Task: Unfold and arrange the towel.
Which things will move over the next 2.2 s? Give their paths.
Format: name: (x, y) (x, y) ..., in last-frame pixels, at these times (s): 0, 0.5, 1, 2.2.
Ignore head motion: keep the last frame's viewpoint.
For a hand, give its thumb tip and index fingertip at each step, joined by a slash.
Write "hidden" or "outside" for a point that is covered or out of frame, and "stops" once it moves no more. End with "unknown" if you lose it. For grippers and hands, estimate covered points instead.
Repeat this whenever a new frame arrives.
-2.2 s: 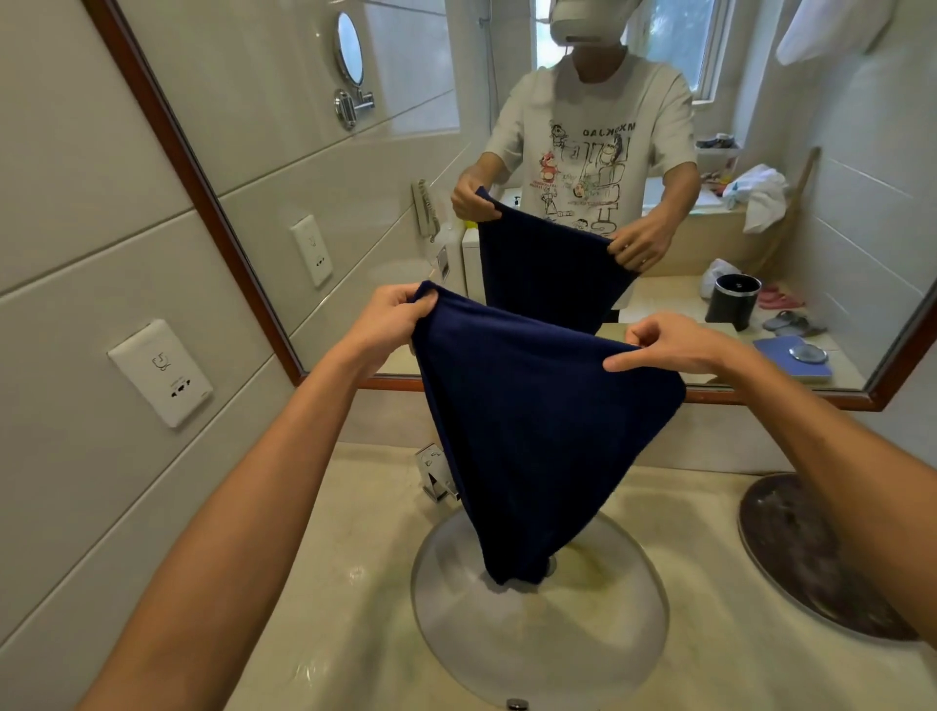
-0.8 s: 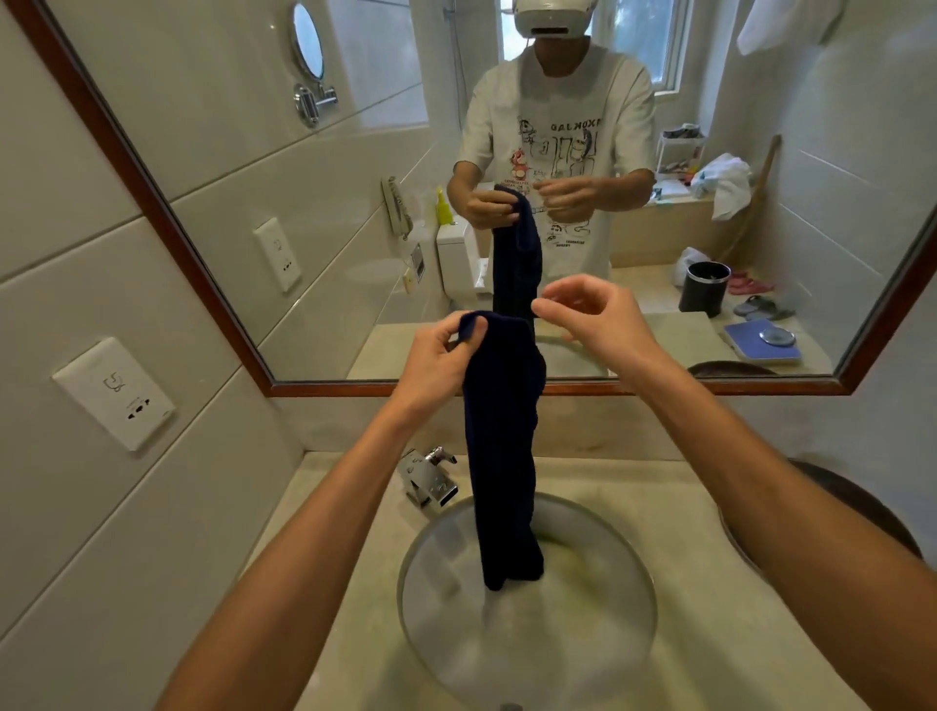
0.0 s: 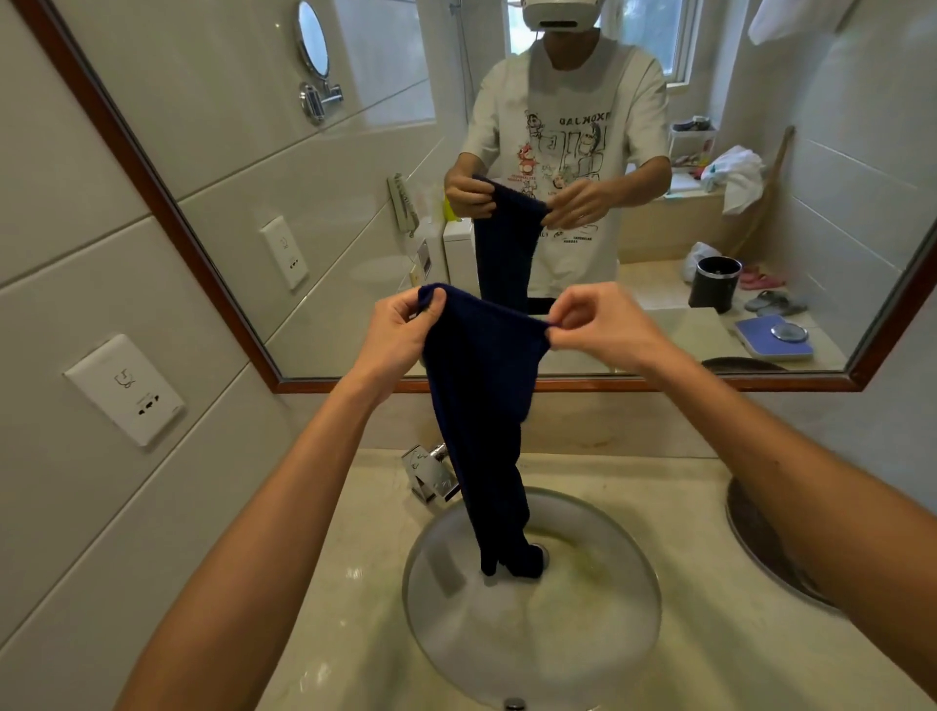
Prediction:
dark blue towel: (483, 410) (524, 382) (570, 393) (548, 278)
left hand: (440, 294)/(458, 303) (437, 278)/(452, 287) (506, 266)/(531, 271) outside/(590, 18)
right hand: (546, 339)/(548, 329) (546, 235)/(534, 216) (562, 217)/(549, 193) (522, 359)/(511, 376)

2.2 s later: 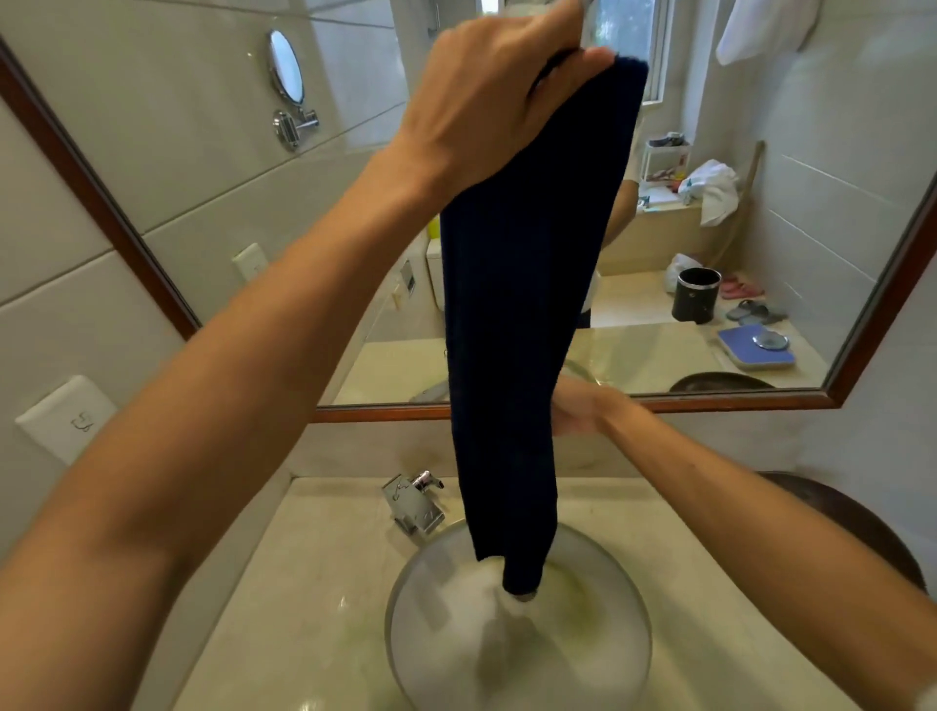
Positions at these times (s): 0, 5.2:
dark blue towel: (515, 315) (507, 468)
left hand: (591, 39)/(545, 57) (449, 390)/(462, 411)
right hand: (497, 391)/(487, 408) (506, 456)/(486, 456)

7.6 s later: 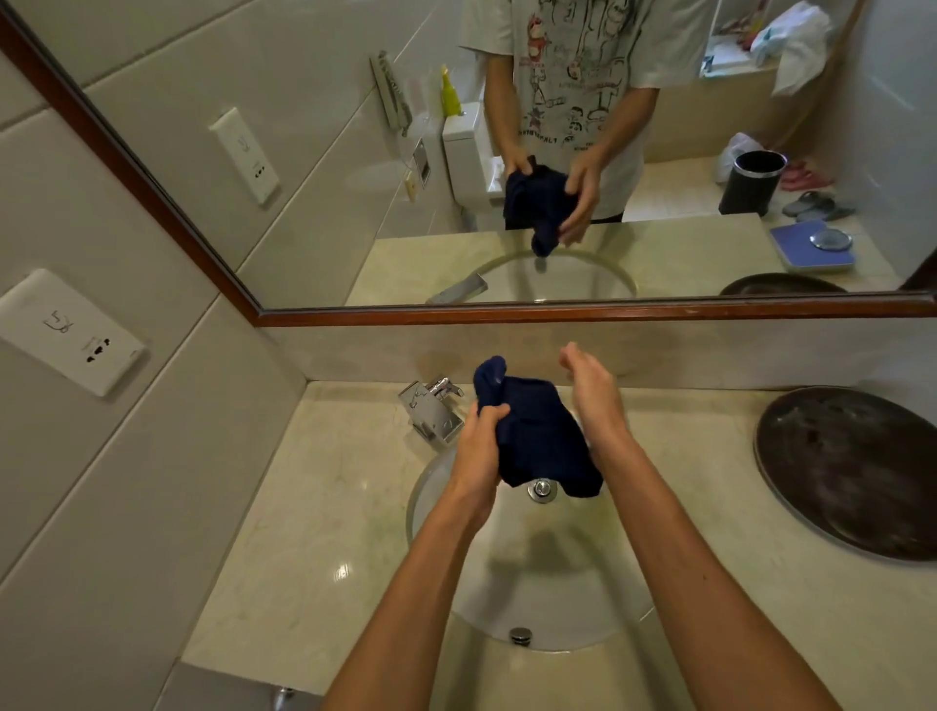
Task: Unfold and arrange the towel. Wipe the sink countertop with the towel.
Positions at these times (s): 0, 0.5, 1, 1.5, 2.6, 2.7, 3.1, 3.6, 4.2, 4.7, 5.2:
dark blue towel: (537, 432) (545, 422) (534, 424) (540, 419) (572, 407) (581, 405) (626, 410) (667, 417) (703, 519) (897, 638) (920, 664)
left hand: (506, 406)/(515, 392) (484, 453)/(497, 455) (555, 434)/(551, 433) (526, 429)/(547, 421) (541, 395)/(524, 398) (529, 407)/(521, 407) (533, 540)/(536, 545) (532, 564)/(536, 577) (526, 565)/(529, 592) stops
right hand: (563, 343)/(558, 347) (554, 393)/(558, 390) (541, 415)/(535, 409) (591, 391)/(614, 397) (602, 392)/(616, 372) (561, 407)/(562, 383) (595, 421)/(585, 394) (642, 426)/(644, 395) (670, 525)/(681, 487) (852, 638)/(865, 586) (883, 645)/(872, 585)

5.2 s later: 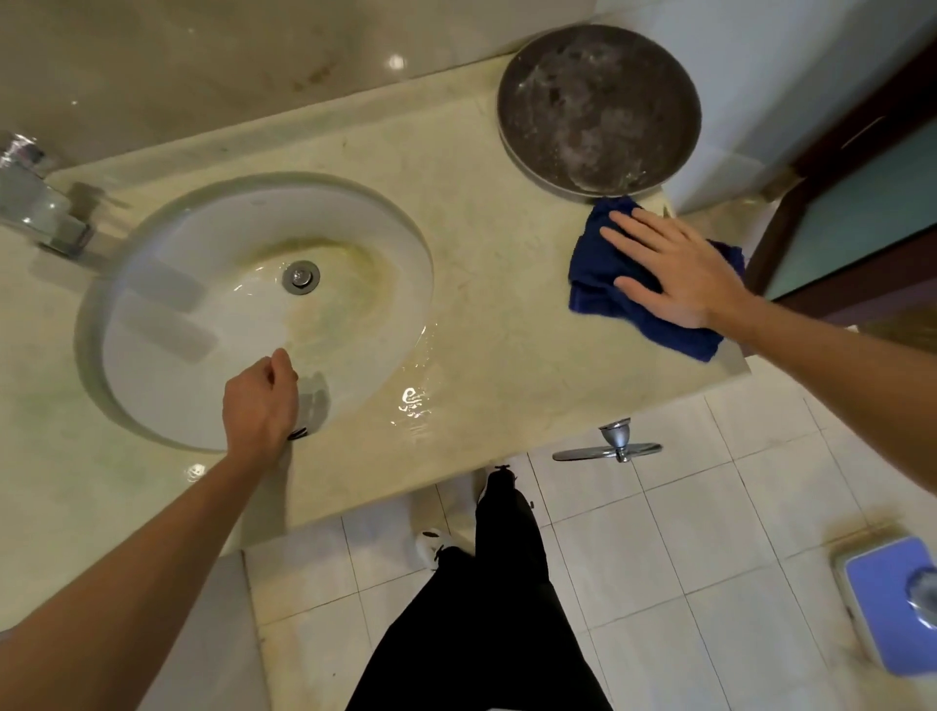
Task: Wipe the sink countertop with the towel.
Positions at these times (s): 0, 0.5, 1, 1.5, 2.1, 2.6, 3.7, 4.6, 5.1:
dark blue towel: (647, 279) (659, 311) (518, 320) (431, 422) (167, 483) (437, 429) (415, 146) (535, 370) (205, 500)
left hand: (274, 353)/(290, 388) (273, 353)/(293, 389) (268, 351)/(297, 391) (220, 345)/(269, 365) outside/(58, 378) (163, 412)/(160, 391) (193, 413)/(181, 395) (177, 421)/(193, 401) (34, 491)/(62, 452)
right hand: (620, 276)/(610, 225) (633, 310)/(626, 258) (472, 330)/(475, 271) (384, 433)/(395, 366) (94, 547)/(89, 476) (405, 451)/(394, 384) (378, 146)/(382, 104) (496, 377)/(498, 314) (142, 537)/(154, 459)

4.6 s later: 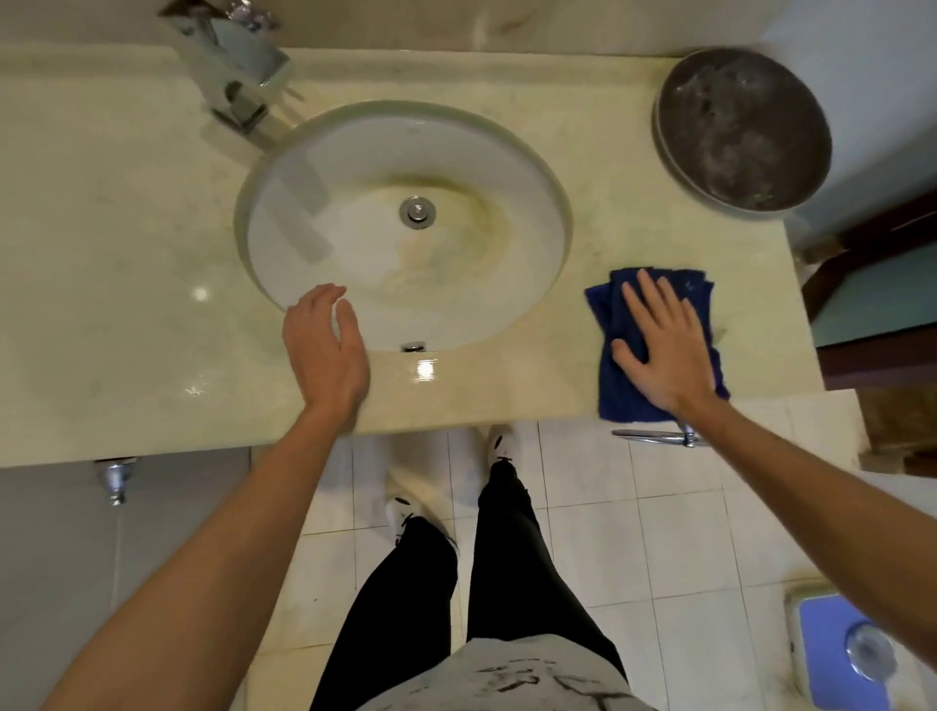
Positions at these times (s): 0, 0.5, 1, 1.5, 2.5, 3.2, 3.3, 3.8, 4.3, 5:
dark blue towel: (654, 343) (341, 384) (149, 282) (369, 391) (385, 359) (408, 166) (396, 65) (296, 86) (516, 116) (457, 348)
left hand: (335, 306)/(341, 294) (228, 330)/(242, 305) (80, 349)/(77, 319) (222, 375)/(222, 350) (316, 358)/(302, 305) (322, 291)/(319, 281) (328, 280)/(331, 281) (333, 286)/(339, 288) (333, 283)/(340, 291) (276, 293)/(285, 279)
right hand: (618, 341)/(629, 287) (280, 402)/(300, 336) (91, 302)/(92, 246) (328, 403)/(318, 337) (402, 342)/(379, 286) (414, 158)/(412, 140) (408, 72)/(407, 48) (311, 125)/(306, 80) (517, 135)/(521, 104) (463, 372)/(467, 336)

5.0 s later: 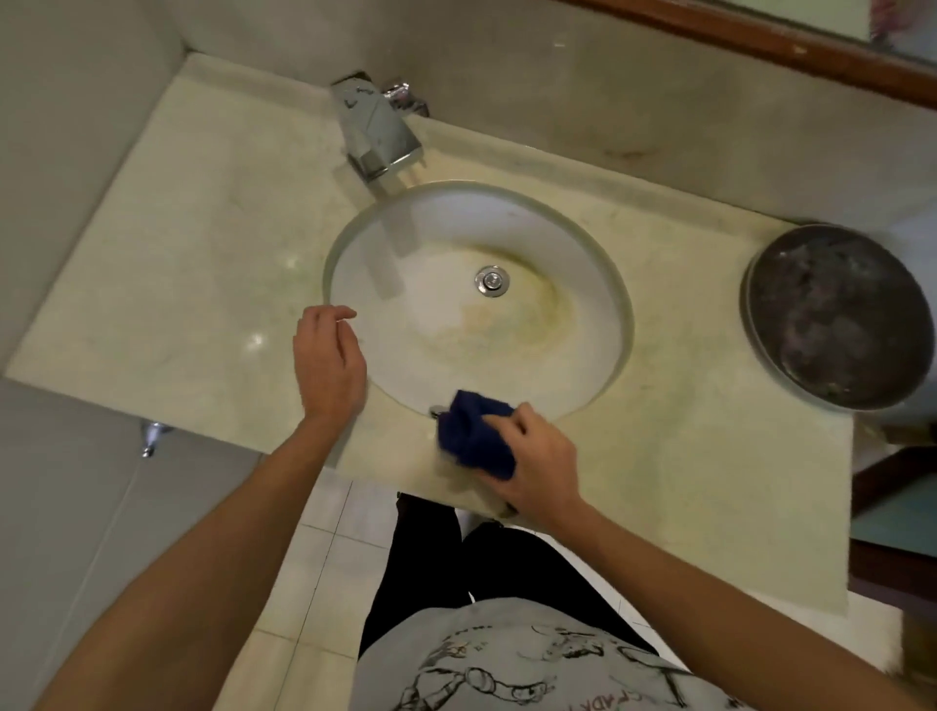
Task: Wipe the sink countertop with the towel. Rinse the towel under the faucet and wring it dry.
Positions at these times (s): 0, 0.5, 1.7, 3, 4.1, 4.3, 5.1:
dark blue towel: (477, 432) (316, 320) (359, 268) (485, 390) (413, 264) (432, 252) (465, 272)
left hand: (338, 330)/(351, 318) (252, 342)/(261, 332) (285, 336)/(288, 328) (285, 336)/(288, 328) (315, 318)/(314, 318) (412, 261)/(403, 248) (424, 263)/(416, 246)
right hand: (474, 459)/(490, 424) (323, 344)/(332, 307) (356, 267)/(365, 251) (505, 404)/(496, 364) (410, 248)/(411, 230) (428, 235)/(429, 224) (509, 237)/(513, 240)

